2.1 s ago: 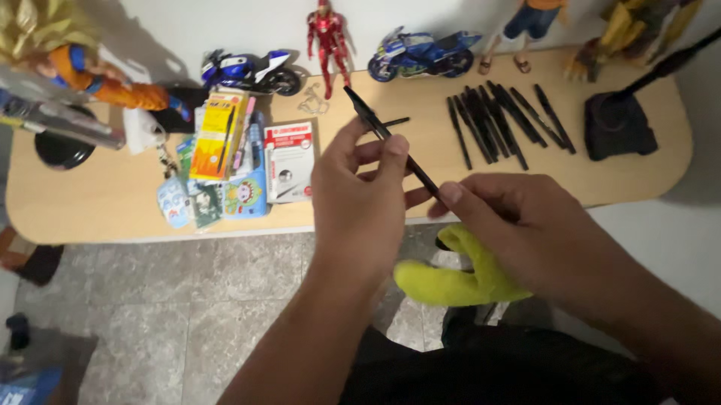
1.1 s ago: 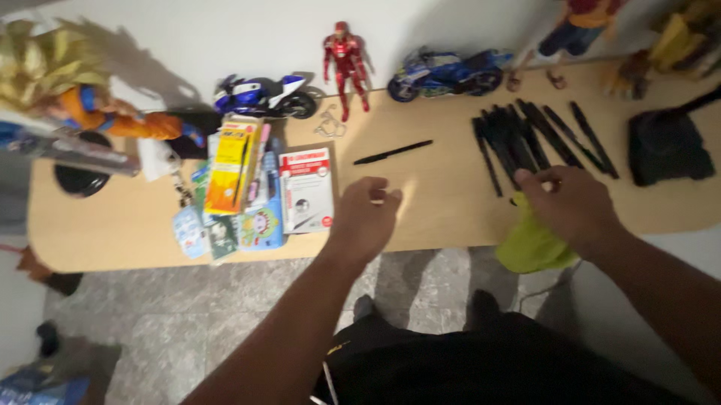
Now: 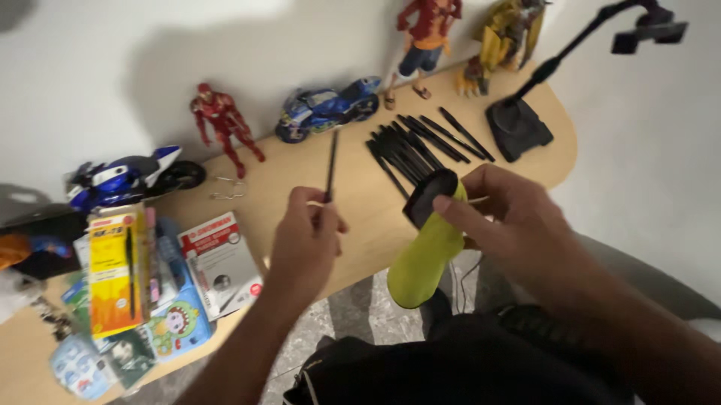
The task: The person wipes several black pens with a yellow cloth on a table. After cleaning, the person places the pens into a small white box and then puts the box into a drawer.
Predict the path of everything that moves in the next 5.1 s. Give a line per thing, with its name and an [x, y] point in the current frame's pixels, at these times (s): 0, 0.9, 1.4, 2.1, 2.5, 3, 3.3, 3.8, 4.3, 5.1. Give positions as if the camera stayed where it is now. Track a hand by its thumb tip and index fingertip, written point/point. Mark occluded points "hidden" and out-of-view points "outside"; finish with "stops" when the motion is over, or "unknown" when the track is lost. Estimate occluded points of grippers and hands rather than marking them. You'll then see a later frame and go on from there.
yellow cloth: [427, 247] [355, 314] [430, 364] [446, 335] [416, 314] [382, 323] outside outside [365, 348] [381, 193]
black pen: [330, 180] [206, 358] [258, 328] [317, 250] [219, 294] [47, 404] [213, 379] outside [268, 397] [327, 269]
left hand: [331, 214]/[327, 211] [248, 303]/[291, 294] [289, 303]/[324, 265] [345, 233]/[359, 171] [258, 280]/[283, 216] [63, 360]/[96, 257] [173, 294]/[225, 230] [165, 346]/[169, 187] [202, 324]/[309, 304] [352, 389]/[280, 185]
right hand: [437, 201]/[444, 211] [330, 295]/[320, 235] [393, 283]/[354, 267] [425, 259]/[390, 294] [410, 246]/[394, 264] [411, 282]/[387, 274] [323, 404]/[294, 329] [284, 398]/[271, 356] [260, 302]/[249, 258] [297, 95]/[331, 152]

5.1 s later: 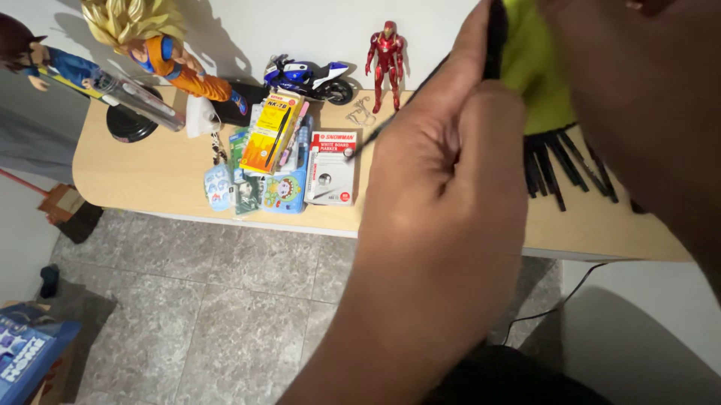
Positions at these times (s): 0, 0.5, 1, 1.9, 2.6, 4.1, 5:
yellow cloth: [532, 73] [504, 130] [524, 126] [516, 116] [520, 141] [480, 176] [514, 187]
black pen: [493, 73] [456, 96] [480, 87] [497, 122] [484, 109] [414, 74] [435, 98]
left hand: [495, 96]/[498, 17] [461, 134]/[466, 39] [484, 116]/[481, 39] [494, 149]/[495, 95] [498, 106]/[511, 120] [422, 56]/[418, 73] [474, 96]/[447, 89]
right hand: outside/[515, 38] outside/[475, 27] [512, 24]/[487, 38] [509, 37]/[481, 39] [485, 21]/[473, 45] [477, 131]/[466, 108] [521, 113]/[513, 87]

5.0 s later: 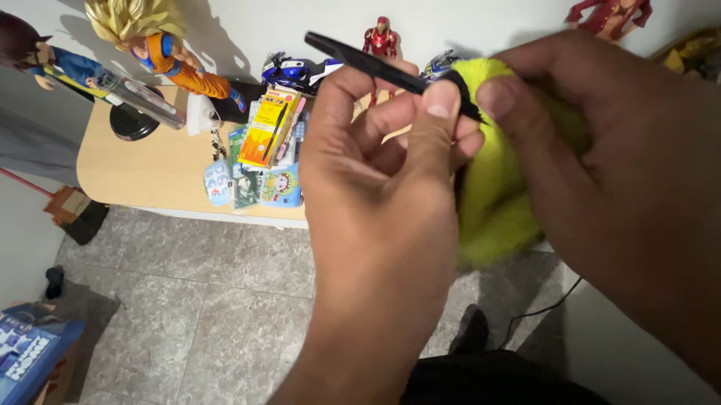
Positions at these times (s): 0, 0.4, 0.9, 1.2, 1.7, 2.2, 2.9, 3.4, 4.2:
yellow cloth: [498, 174] [488, 188] [496, 224] [504, 200] [502, 215] [473, 182] [503, 181] [473, 222] [483, 229]
black pen: [417, 88] [411, 91] [417, 75] [431, 62] [428, 55] [386, 91] [409, 89] [382, 119] [425, 131]
left hand: [452, 83]/[427, 78] [437, 84]/[412, 103] [439, 84]/[415, 77] [447, 65]/[424, 67] [448, 58]/[422, 55] [398, 87]/[383, 94] [417, 78]/[448, 110] [379, 105]/[402, 128] [425, 126]/[440, 150]
right hand: [502, 100]/[495, 76] [479, 135]/[481, 102] [477, 144]/[475, 123] [497, 134]/[494, 102] [492, 115]/[492, 107] [446, 165]/[449, 131] [490, 131]/[500, 99] [466, 196]/[464, 167] [468, 145]/[478, 153]

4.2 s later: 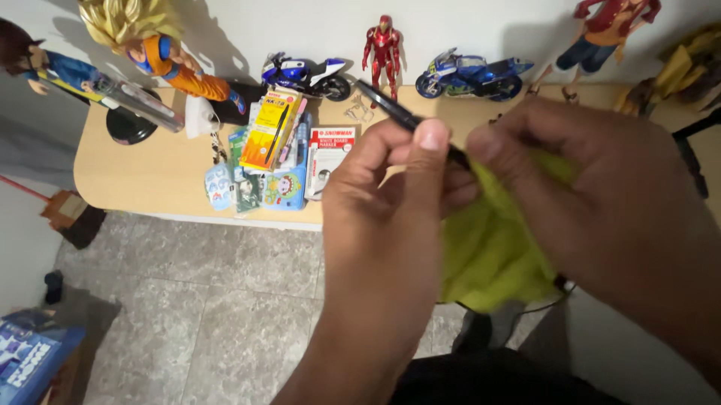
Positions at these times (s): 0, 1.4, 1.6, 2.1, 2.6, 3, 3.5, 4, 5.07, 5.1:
yellow cloth: [496, 236] [554, 184] [547, 216] [541, 169] [552, 144] [552, 157] [555, 167] [519, 147] [501, 149] [502, 160]
black pen: [434, 135] [514, 189] [492, 186] [497, 163] [505, 139] [502, 140] [502, 127] [470, 126] [455, 112] [456, 113]
left hand: [435, 131]/[451, 157] [529, 190]/[521, 132] [516, 163]/[517, 142] [512, 164]/[514, 111] [506, 146]/[527, 91] [502, 148]/[525, 98] [506, 126]/[513, 106] [471, 126]/[473, 99] [464, 111]/[459, 128] [462, 111]/[457, 129]
right hand: [479, 149]/[488, 156] [526, 89]/[517, 79] [488, 114]/[481, 101] [505, 64]/[494, 56] [514, 27]/[498, 29] [521, 41]/[499, 39] [553, 37]/[509, 63] [488, 72]/[475, 61] [471, 60]/[465, 56] [464, 65]/[459, 59]

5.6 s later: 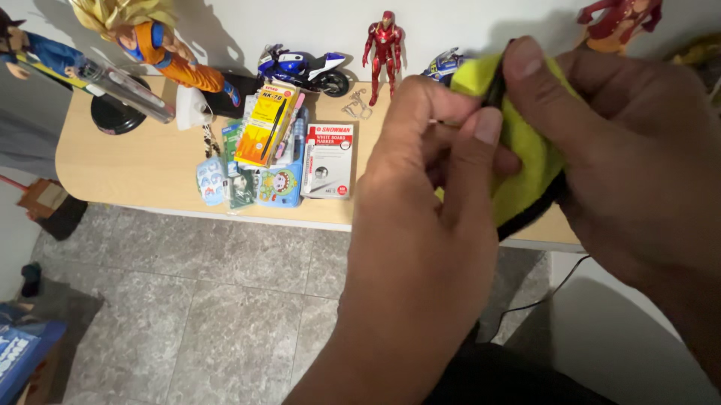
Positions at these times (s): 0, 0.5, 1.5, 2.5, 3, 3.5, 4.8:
yellow cloth: [523, 146] [522, 141] [498, 194] [533, 224] [520, 209] [485, 221] [478, 213]
black pen: [487, 118] [481, 112] [447, 116] [435, 98] [413, 87] [408, 142] [415, 130]
left hand: [486, 124]/[482, 139] [478, 114]/[487, 127] [451, 111]/[440, 95] [464, 90]/[460, 112] [453, 85]/[443, 106] [437, 135]/[434, 144] [453, 134]/[453, 127]
right hand: [531, 50]/[481, 88] [506, 58]/[503, 91] [483, 144]/[465, 99] [499, 133]/[502, 145] [498, 155]/[498, 108] [475, 186]/[477, 168] [487, 159]/[465, 176]

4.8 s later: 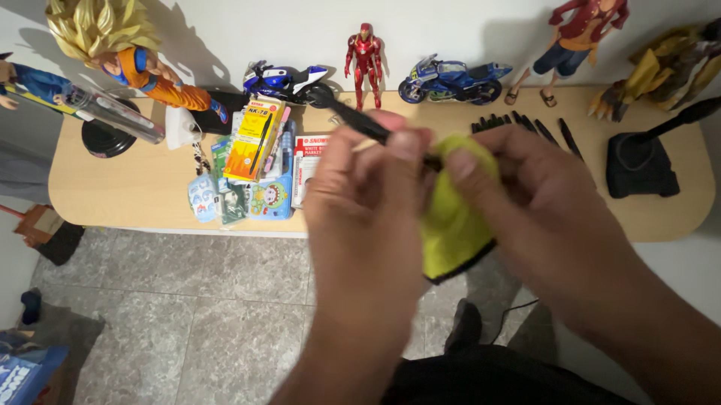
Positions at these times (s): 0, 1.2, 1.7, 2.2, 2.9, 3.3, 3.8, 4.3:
yellow cloth: [454, 214] [470, 144] [471, 111] [478, 127] [480, 120] [456, 144] [470, 256] [493, 214]
black pen: [385, 136] [438, 167] [435, 113] [446, 126] [457, 124] [416, 140] [373, 156] [393, 137]
left hand: [419, 138]/[420, 131] [455, 169]/[443, 119] [453, 125]/[443, 90] [449, 138]/[454, 123] [456, 136]/[464, 128] [416, 108]/[424, 121] [383, 158]/[396, 170] [420, 134]/[414, 146]
right hand: [457, 161]/[441, 177] [423, 97]/[429, 79] [450, 57]/[433, 49] [448, 58]/[452, 52] [492, 42]/[453, 96] [434, 127]/[412, 110] [422, 207]/[465, 209] [470, 176]/[508, 174]

